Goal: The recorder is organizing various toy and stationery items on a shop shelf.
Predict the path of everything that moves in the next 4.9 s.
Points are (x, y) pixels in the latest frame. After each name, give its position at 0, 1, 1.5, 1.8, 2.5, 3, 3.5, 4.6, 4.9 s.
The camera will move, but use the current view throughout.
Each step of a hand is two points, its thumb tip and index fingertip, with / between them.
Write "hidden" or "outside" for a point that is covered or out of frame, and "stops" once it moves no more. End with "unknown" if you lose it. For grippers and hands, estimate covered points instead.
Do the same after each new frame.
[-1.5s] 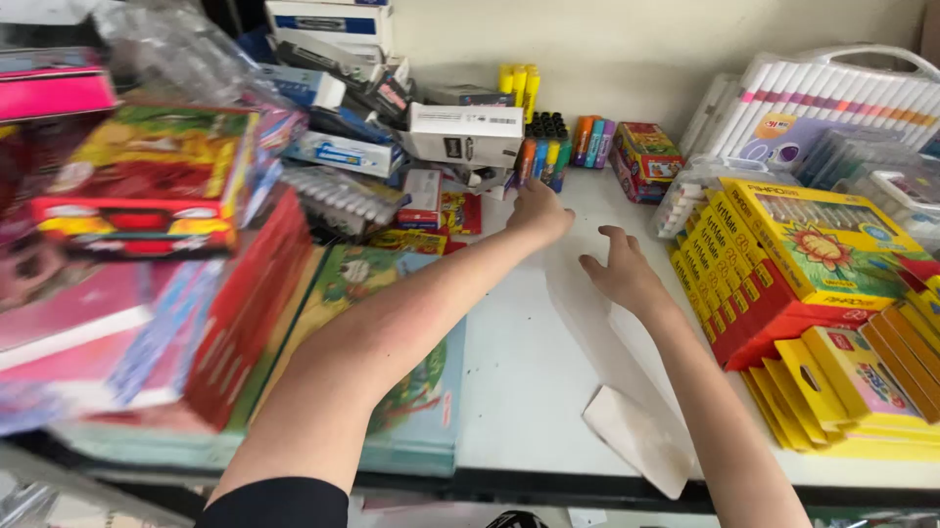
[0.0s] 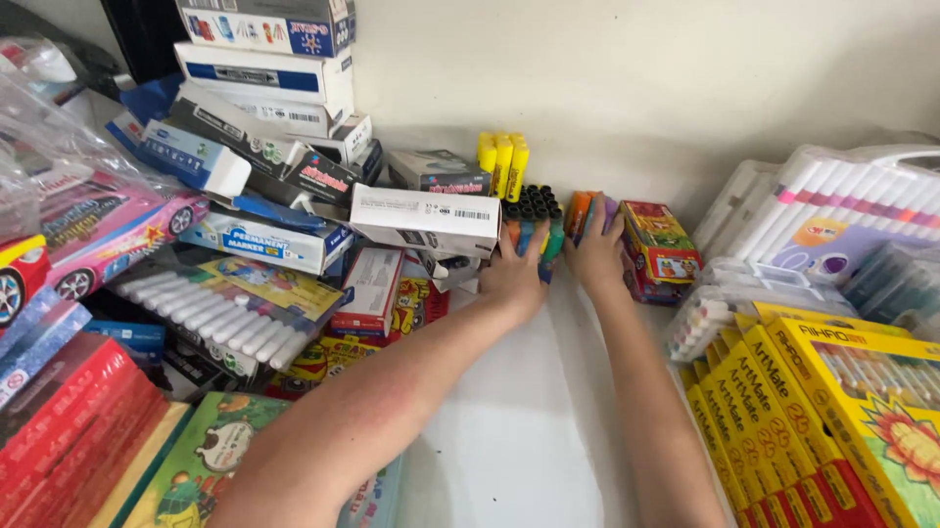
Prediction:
small black tray of assorted colored glue sticks: (595, 217) (598, 303) (729, 492) stops
wrapped pack of orange, blue, yellow and green glue sticks: (535, 245) (537, 255) (536, 257) (516, 253) (537, 279) (576, 303) (624, 393) (650, 511) (650, 511)
black tray half filled with yellow glue sticks: (514, 179) (514, 179) (514, 179) (514, 179) (525, 181) (551, 209) (579, 265) (607, 307) (633, 331)
left hand: (543, 285)/(542, 220) (534, 284)/(548, 227) (547, 293)/(549, 231) (553, 280)/(531, 222) (554, 248)/(509, 201) (576, 283)/(545, 226) (607, 357)/(576, 283) (588, 390)/(598, 336) (598, 401)/(609, 346)
right hand: (563, 243)/(604, 194) (590, 279)/(623, 260) (598, 268)/(614, 246) (538, 221)/(571, 195) (552, 211)/(573, 211) (585, 238)/(600, 243) (621, 302)/(646, 320) (618, 385)/(637, 315) (624, 409)/(674, 348)

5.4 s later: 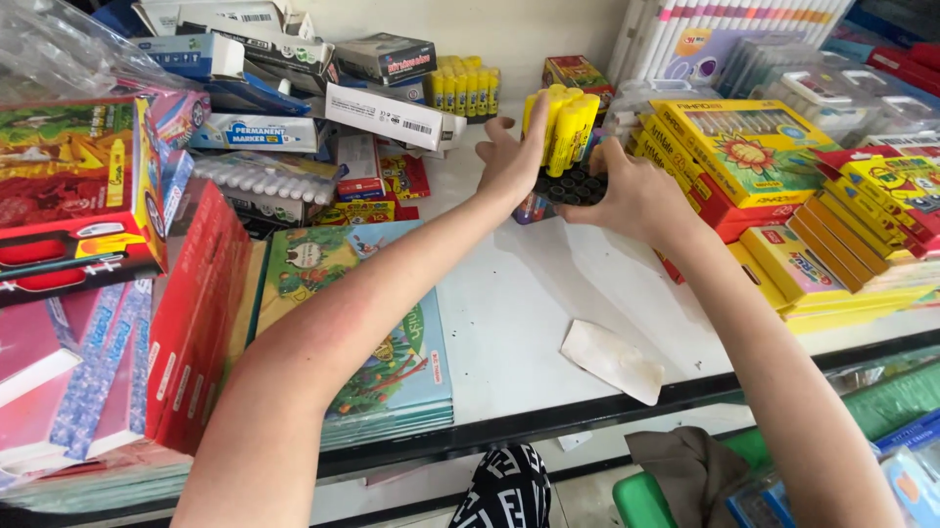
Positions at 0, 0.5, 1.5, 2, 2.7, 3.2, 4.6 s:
black tray half filled with yellow glue sticks: (568, 150) (615, 204) (638, 303) (638, 303) (633, 308) (629, 305) (624, 297)
left hand: (543, 100)/(502, 122) (626, 148)/(566, 144) (647, 231)/(632, 212) (646, 208)/(650, 201) (636, 249)/(655, 230) (630, 245)/(655, 237) (636, 263)/(622, 223)
right hand: (560, 218)/(600, 167) (606, 274)/(654, 237) (690, 290)/(683, 268) (689, 266)/(656, 256) (678, 283)/(651, 265) (662, 291)/(647, 272) (643, 248)/(640, 226)

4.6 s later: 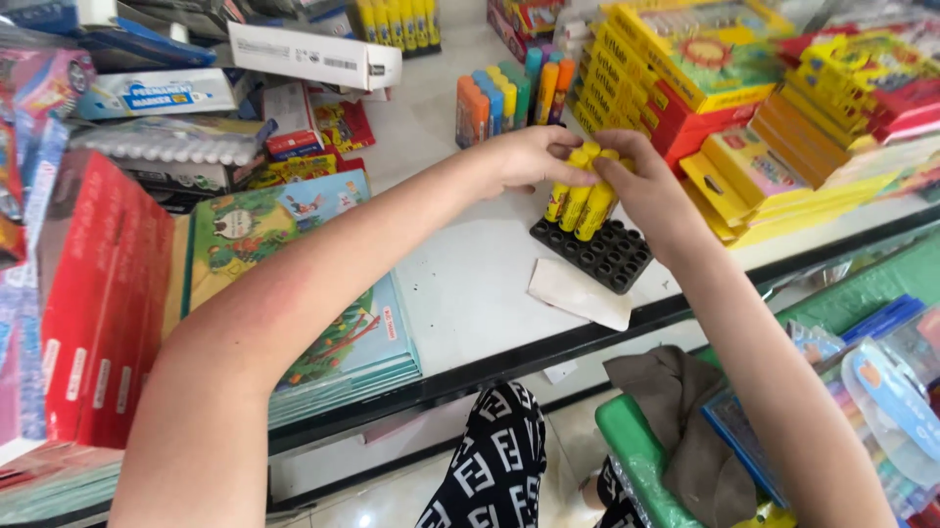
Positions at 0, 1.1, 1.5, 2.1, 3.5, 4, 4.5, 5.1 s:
small black tray of assorted colored glue sticks: (548, 87) (548, 87) (548, 87) (548, 87) (548, 87) (548, 87) (548, 87) (531, 105)
wrapped pack of orange, blue, yellow and green glue sticks: (492, 106) (497, 100) (488, 131) (508, 209) (564, 221) (575, 222) (559, 196) (559, 196)
black tray half filled with yellow glue sticks: (590, 220) (600, 223) (600, 223) (600, 223) (657, 242) (659, 241) (644, 224) (644, 224)
orange glue stick with purple base: hidden hidden hidden hidden hidden (473, 143) (497, 134) (513, 102)
left hand: (595, 180)/(579, 140) (502, 128)/(459, 61) (484, 149)/(460, 102) (492, 238)/(504, 155) (567, 249)/(559, 157) (598, 238)/(575, 154) (476, 145)/(490, 115) (498, 114)/(503, 99)
right hand: (601, 162)/(597, 139) (530, 101)/(533, 63) (530, 114)/(526, 82) (573, 190)/(571, 134) (643, 216)/(683, 167) (639, 221)/(686, 163) (550, 124)/(551, 112) (522, 86)/(521, 76)

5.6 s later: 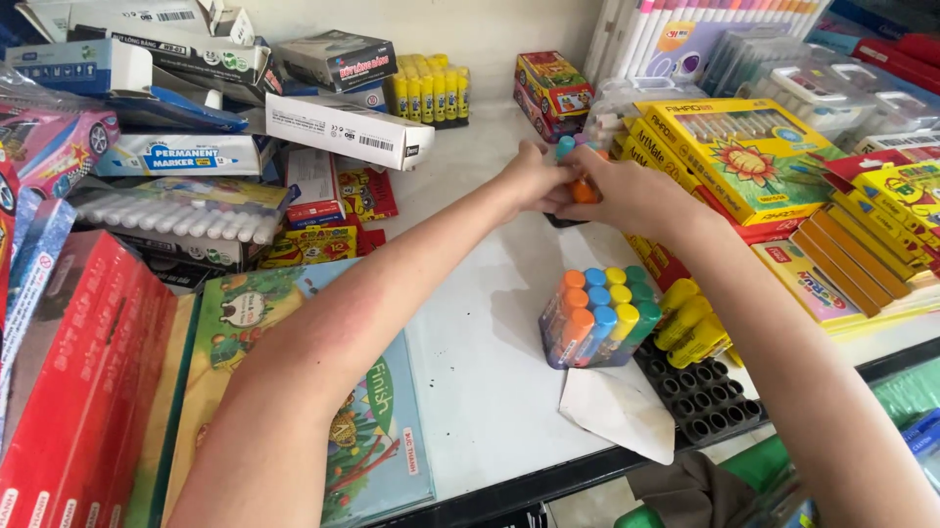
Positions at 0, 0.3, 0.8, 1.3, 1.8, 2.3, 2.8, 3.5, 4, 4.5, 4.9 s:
small black tray of assorted colored glue sticks: (573, 183) (564, 184) (568, 201) (518, 232) (488, 391) (491, 382) (495, 377) (496, 375) (479, 349) stops
orange glue stick with purple base: (582, 191) (590, 179) (563, 197) (521, 241) (538, 416) (543, 414) (537, 404) (548, 397) (535, 378) stops
left hand: (578, 167)/(544, 142) (561, 177)/(565, 179) (533, 208)/(538, 193) (502, 171)/(495, 140) (508, 313)/(487, 300) (526, 370)/(530, 320) (515, 361)/(525, 315) (532, 360)/(520, 310) (473, 184)/(480, 144) (449, 113)/(444, 81) (450, 90)/(421, 56)
right hand: (562, 217)/(573, 165) (580, 188)/(604, 166) (553, 193)/(570, 181) (516, 246)/(510, 230) (541, 434)/(526, 410) (542, 426)/(552, 382) (533, 407)/(542, 365) (537, 415)/(563, 366) (565, 268)/(564, 249) (507, 174)/(514, 151) (490, 135)/(494, 105)

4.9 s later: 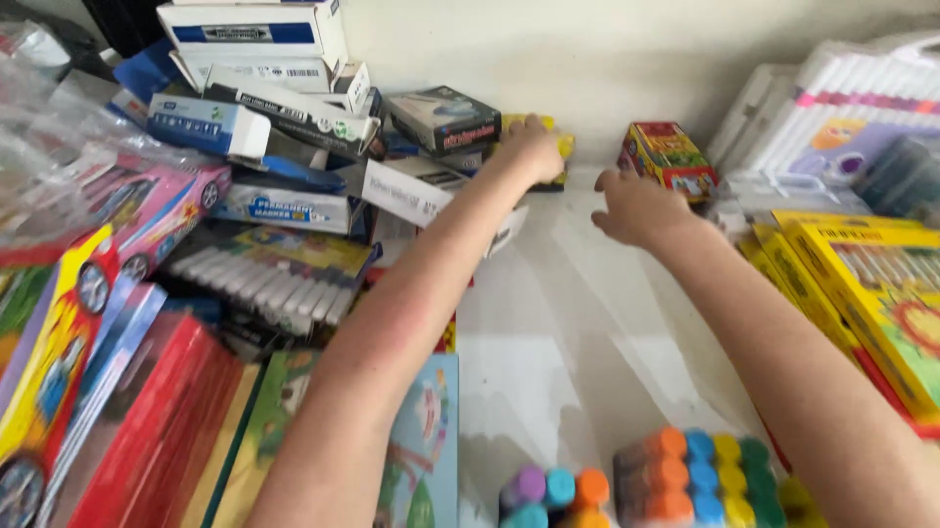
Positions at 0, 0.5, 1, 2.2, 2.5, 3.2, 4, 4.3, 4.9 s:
full wrapped tray of yellow glue sticks: (538, 151) (528, 150) (531, 162) (730, 315) (812, 403) outside outside stops
white cardboard marker box with barcode: (438, 202) (438, 202) (438, 202) (438, 202) (438, 202) (438, 202) (438, 202) (417, 202) (421, 214)
left hand: (555, 161)/(530, 120) (544, 182)/(503, 133) (539, 195)/(496, 146) (682, 310)/(652, 259) (724, 361)/(719, 288) outside (590, 325)/(556, 273) (491, 229)/(469, 204) (439, 210)/(384, 168)
right hand: (595, 221)/(605, 187) (554, 194)/(570, 134) (554, 193)/(564, 143) (766, 334)/(790, 281) (872, 440)/(894, 356) outside (684, 471)/(702, 404) (581, 328)/(598, 277) (514, 272)/(523, 218)

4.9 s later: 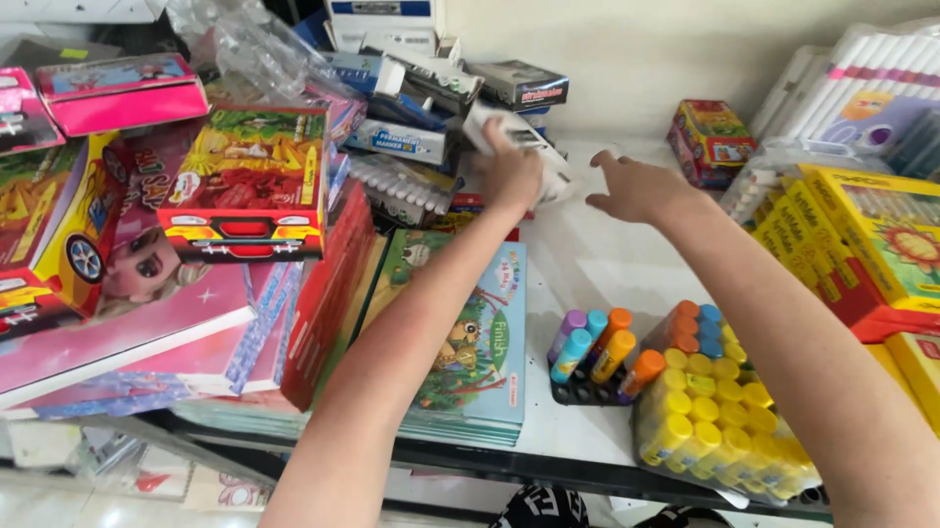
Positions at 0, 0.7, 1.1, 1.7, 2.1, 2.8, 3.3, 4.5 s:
white cardboard marker box with barcode: (517, 153) (473, 174) (463, 162) (488, 121) (518, 149) (556, 95) (498, 68) (369, 54)
left hand: (530, 153)/(489, 116) (458, 126)/(441, 78) (453, 130)/(430, 77) (461, 83)/(422, 38) (486, 117)/(452, 87) (514, 114)/(537, 62) (436, 64)/(471, 32) (371, 97)/(335, 42)
right hand: (588, 202)/(598, 161) (520, 215)/(525, 174) (484, 205)/(487, 165) (531, 126)/(525, 126) (563, 151)/(571, 139) (624, 62)/(607, 56) (560, 25)/(534, 47) (392, 59)/(417, 48)

